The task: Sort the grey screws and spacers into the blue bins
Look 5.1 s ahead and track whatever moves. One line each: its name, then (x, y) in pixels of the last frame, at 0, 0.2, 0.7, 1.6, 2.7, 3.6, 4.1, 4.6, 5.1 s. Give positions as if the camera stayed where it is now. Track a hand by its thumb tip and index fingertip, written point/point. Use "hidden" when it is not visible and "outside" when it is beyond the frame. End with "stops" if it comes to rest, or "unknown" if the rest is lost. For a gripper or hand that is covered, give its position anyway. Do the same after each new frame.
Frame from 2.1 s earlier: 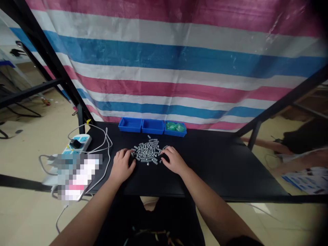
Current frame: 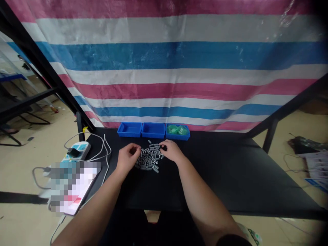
small silver screw: (141, 149) (147, 126) hidden hidden (149, 127) stops
small silver screw: hidden hidden hidden hidden hidden (152, 147) (152, 139) (153, 135) (155, 131)
left hand: (141, 147)/(140, 149) (145, 128)/(143, 125) (136, 143)/(137, 142) (147, 149)/(150, 150) (144, 149)/(148, 148) (144, 148)/(146, 147) (143, 148)/(145, 148) (147, 146)/(147, 143) (145, 147)/(148, 146)
right hand: (162, 149)/(159, 146) (161, 149)/(159, 147) (160, 142)/(162, 144) (159, 149)/(159, 151) (151, 153)/(149, 153) (153, 149)/(153, 150) (153, 144)/(152, 140) (152, 146)/(151, 146) (153, 146)/(150, 142)

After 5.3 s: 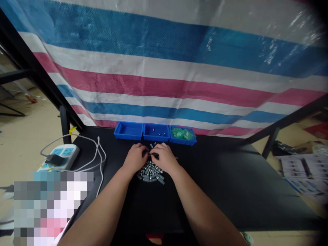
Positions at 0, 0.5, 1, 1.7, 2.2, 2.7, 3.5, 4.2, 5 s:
right hand: (153, 155)/(150, 155) (157, 145)/(157, 144) (152, 157)/(149, 155) (153, 157)/(151, 155) (156, 155)/(155, 155) (156, 148)/(151, 145) (157, 147)/(156, 143) (160, 148)/(158, 149) (154, 151)/(151, 146)

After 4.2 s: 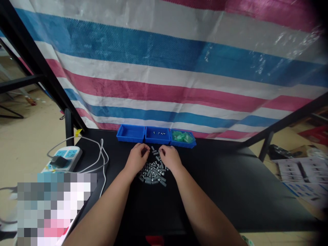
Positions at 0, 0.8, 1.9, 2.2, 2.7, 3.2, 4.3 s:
left hand: (148, 151)/(150, 150) (153, 151)/(150, 151) (143, 160)/(146, 154) (137, 155)/(140, 152) (141, 155)/(143, 152) stops
right hand: (161, 150)/(159, 152) (156, 153)/(153, 148) (159, 158)/(157, 157) (147, 162)/(145, 161) (162, 152)/(161, 153) (159, 162)/(155, 161) (160, 147)/(162, 141)

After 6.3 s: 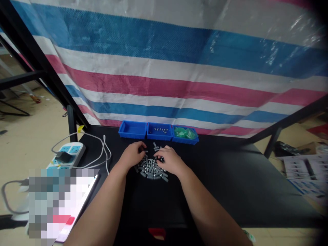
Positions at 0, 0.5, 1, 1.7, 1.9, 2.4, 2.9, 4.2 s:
small silver screw: (156, 159) (163, 150) hidden hidden hidden hidden hidden hidden
right hand: (158, 161)/(154, 158) (163, 153)/(163, 153) (159, 154)/(155, 152) (159, 150)/(157, 151) (161, 144)/(162, 136) (152, 162)/(151, 160) (150, 161)/(149, 161) (149, 162)/(147, 161)

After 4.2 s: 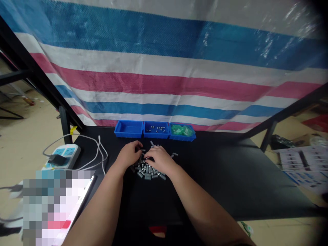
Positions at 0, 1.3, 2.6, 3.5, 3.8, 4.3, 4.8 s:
right hand: (147, 161)/(144, 160) (151, 163)/(149, 165) (148, 149)/(146, 141) (161, 142)/(163, 129) (163, 148)/(160, 146) (163, 141)/(162, 136) (171, 163)/(167, 161)

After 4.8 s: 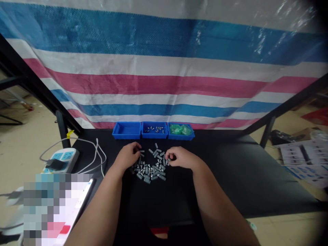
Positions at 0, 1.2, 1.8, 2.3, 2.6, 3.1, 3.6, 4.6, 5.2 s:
small silver screw: hidden hidden (160, 158) (159, 152) (161, 138) hidden hidden hidden hidden
small silver screw: hidden hidden hidden hidden hidden hidden (150, 161) (155, 151) hidden
right hand: (171, 163)/(166, 161) (160, 139)/(159, 134) (162, 159)/(159, 159) (163, 156)/(162, 156) (161, 144)/(161, 138) (155, 165)/(153, 164) (153, 162)/(151, 162) (156, 151)/(154, 152) (162, 150)/(159, 149)

